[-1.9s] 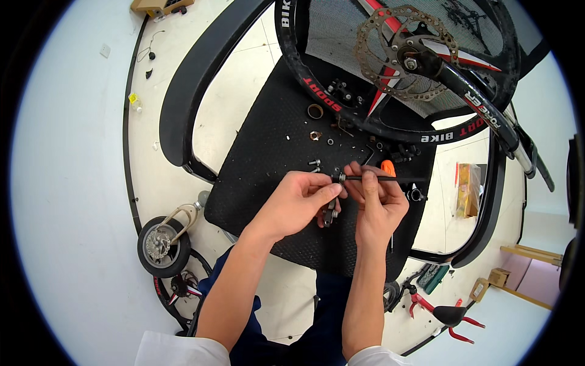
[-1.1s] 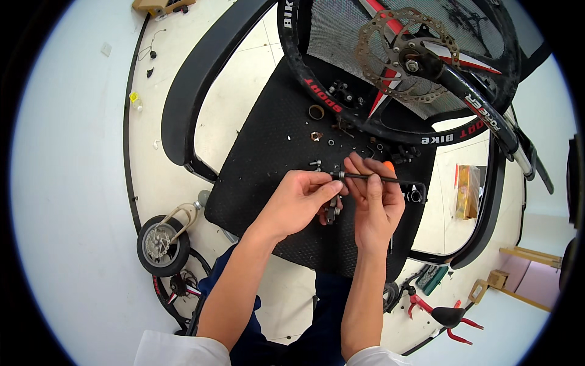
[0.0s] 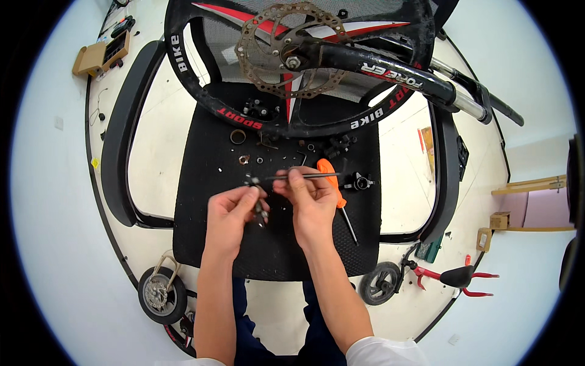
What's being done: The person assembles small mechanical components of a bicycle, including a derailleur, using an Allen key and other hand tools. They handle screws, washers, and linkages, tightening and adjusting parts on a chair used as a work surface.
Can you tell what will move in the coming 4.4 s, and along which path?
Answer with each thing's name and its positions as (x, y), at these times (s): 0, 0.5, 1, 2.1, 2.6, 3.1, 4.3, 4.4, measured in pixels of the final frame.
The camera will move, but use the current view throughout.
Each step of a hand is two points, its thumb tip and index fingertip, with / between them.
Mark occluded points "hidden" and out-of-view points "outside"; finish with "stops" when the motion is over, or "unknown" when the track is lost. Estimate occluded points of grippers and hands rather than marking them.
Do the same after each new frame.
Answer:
large black Allen key: (306, 176) (277, 194) (277, 194) hidden hidden hidden hidden hidden
black caliper mounting bracket: (258, 199) (246, 190) (248, 190) (272, 189) (249, 178) (263, 285) (282, 313) (273, 312)
black hollow caliper body: (361, 183) (364, 176) (367, 170) (281, 182) (286, 186) (327, 240) (292, 308) (286, 305)
left hand: (251, 188)/(262, 192) (242, 185)/(250, 179) (250, 190)/(254, 182) (268, 194)/(270, 182) (250, 181)/(247, 176) (266, 284)/(261, 278) (281, 314)/(283, 305) (273, 314)/(276, 306)
right hand: (295, 170)/(293, 168) (329, 168)/(334, 164) (359, 172)/(358, 170) (284, 199)/(286, 169) (279, 197)/(284, 172) (300, 244)/(313, 230) (279, 303)/(292, 291) (274, 300)/(282, 289)

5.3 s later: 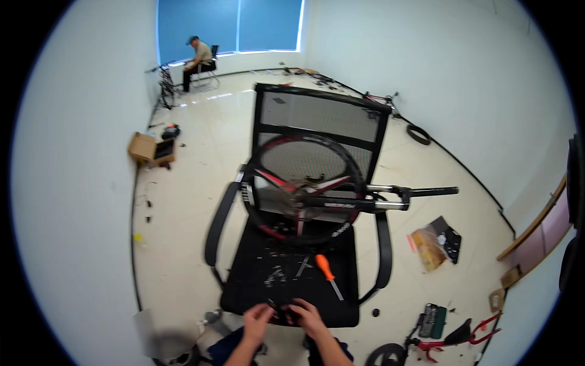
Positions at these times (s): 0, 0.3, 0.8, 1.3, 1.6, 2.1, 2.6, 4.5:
black caliper mounting bracket: (272, 309) (287, 276) (286, 272) (285, 268) (288, 269) (287, 270) (285, 271) (282, 268)
black hollow caliper body: (288, 313) (299, 271) (298, 265) (286, 258) stops
left hand: (271, 310)/(272, 308) (286, 277)/(286, 273) (296, 274)/(295, 270) (285, 271)/(283, 266) (287, 270)/(287, 266) (284, 269)/(286, 266) (282, 268)/(286, 266) (281, 268)/(281, 265)
right hand: (291, 306)/(289, 300) (300, 276)/(297, 267) (300, 271)/(306, 265) (294, 271)/(296, 263) (293, 271)/(295, 262) (300, 267)/(295, 263) (302, 265)/(298, 262) (290, 275)/(292, 267)

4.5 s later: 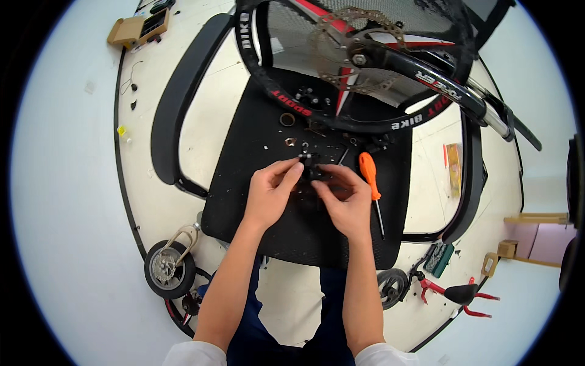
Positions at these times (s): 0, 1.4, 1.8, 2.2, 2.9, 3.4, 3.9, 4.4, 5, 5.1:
black caliper mounting bracket: (303, 169) (323, 176) (322, 167) (332, 177) (332, 175) (314, 168) (311, 169) (305, 173) (313, 174) (318, 172)
black hollow caliper body: (316, 174) hidden (328, 189) (328, 189) (328, 189) (328, 189) (328, 189) (351, 179) (344, 180) (344, 177)
black brake caliper with lever arm: (377, 144) (361, 168) (347, 174) (344, 177) (344, 176) (369, 169) (387, 169) stops
left hand: (302, 169)/(300, 162) (323, 173)/(320, 168) (321, 169)/(316, 161) (330, 181)/(328, 175) (329, 178)/(330, 173) (312, 172)/(312, 161) (308, 167)/(307, 158) (302, 166)/(304, 158) (314, 173)/(316, 163) (318, 175)/(318, 164)
right hand: (315, 185)/(321, 170) (368, 184)/(369, 156) (357, 186)/(351, 160) (354, 187)/(348, 163) (355, 175)/(348, 161) (383, 166)/(384, 156) (386, 168)/(394, 162) (338, 193)/(340, 174) (344, 199)/(341, 176) (346, 194)/(343, 173)

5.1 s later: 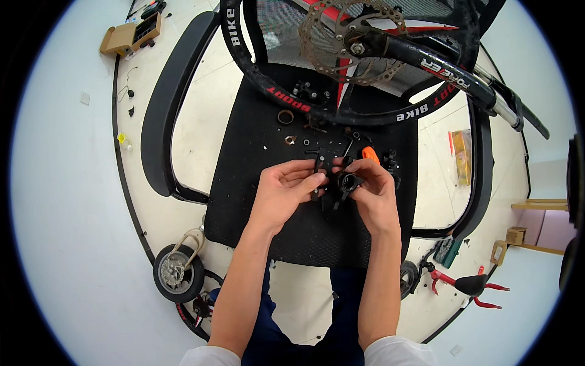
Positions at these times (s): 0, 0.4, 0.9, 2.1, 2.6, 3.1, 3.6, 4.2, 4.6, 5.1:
black caliper mounting bracket: (320, 171) (330, 179) (330, 179) (335, 178) (339, 178) (339, 178) (351, 178) (356, 175) (347, 167) (299, 157)
black hollow caliper body: (346, 183) (341, 182) (341, 181) (349, 181) (346, 183) (340, 182) (357, 179) (363, 175) (352, 174) (298, 166)
left hand: (320, 175)/(320, 163) (327, 179)/(329, 168) (323, 180)/(327, 167) (329, 181)/(333, 167) (332, 188)/(333, 174) (335, 187)/(335, 174) (337, 187)/(335, 172) (345, 190)/(343, 181) (326, 173)/(329, 169) (280, 161)/(280, 151)
right hand: (350, 193)/(346, 170) (345, 187)/(344, 169) (347, 187)/(347, 165) (350, 189)/(348, 151) (352, 192)/(345, 154) (347, 169)/(337, 156) (368, 155)/(355, 152) (375, 151)/(358, 146) (368, 152)/(361, 147) (322, 154)/(323, 158)

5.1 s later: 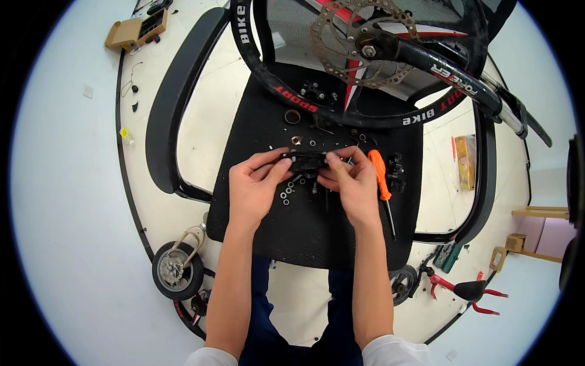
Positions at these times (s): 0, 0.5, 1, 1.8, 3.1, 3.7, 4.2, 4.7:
black caliper mounting bracket: (306, 157) (267, 184) (281, 210) (288, 217) (304, 212) hidden hidden (306, 212)
black hollow caliper body: (307, 167) (268, 191) (282, 219) (291, 223) (305, 229) (310, 221) stops
silver bolt: hidden hidden hidden hidden (304, 166) (314, 166) (314, 168) (371, 149)
left hand: (287, 161)/(287, 151) (257, 186)/(256, 179) (269, 211)/(273, 204) (280, 219)/(282, 209) (293, 218)/(289, 206) (303, 177)/(304, 167) (307, 173)/(307, 163) (309, 150)/(305, 138)
right hand: (329, 156)/(330, 159) (318, 193)/(321, 183) (320, 177)/(321, 163) (328, 167)/(330, 163) (306, 179)/(306, 168) (309, 172)/(309, 157) (319, 164)/(312, 161) (381, 149)/(378, 144)

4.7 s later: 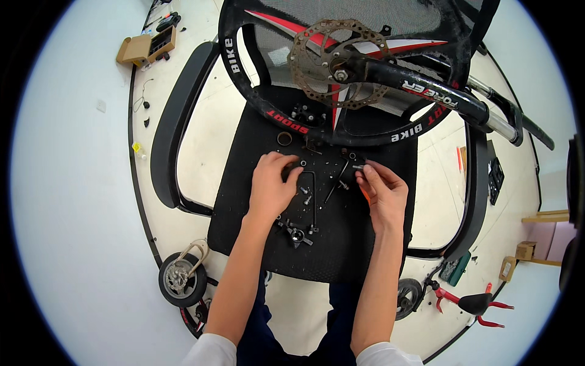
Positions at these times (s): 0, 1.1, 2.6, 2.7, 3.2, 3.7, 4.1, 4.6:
silver bolt: (358, 167) (310, 186) hidden hidden (299, 208) (280, 210) (291, 205) (293, 205)
small silver washer: (303, 163) (305, 187) hidden hidden hidden hidden hidden hidden
dark metal spacer washer: (352, 156) (352, 156) (355, 156) (353, 154) (337, 170) (316, 189) (297, 207) (298, 205)
left hand: (299, 169)/(296, 158) (301, 192)/(302, 182) (282, 214)/(279, 202) (283, 213)/(279, 201) (292, 218)/(293, 205) (279, 217)/(279, 206) (290, 213)/(291, 201) (292, 212)/(293, 200)
right hand: (367, 167)/(365, 161) (317, 183)/(314, 178) (360, 157)/(360, 152) (358, 157)/(358, 151) (300, 211)/(300, 203) (286, 208)/(283, 196) (301, 210)/(297, 192) (303, 204)/(301, 193)

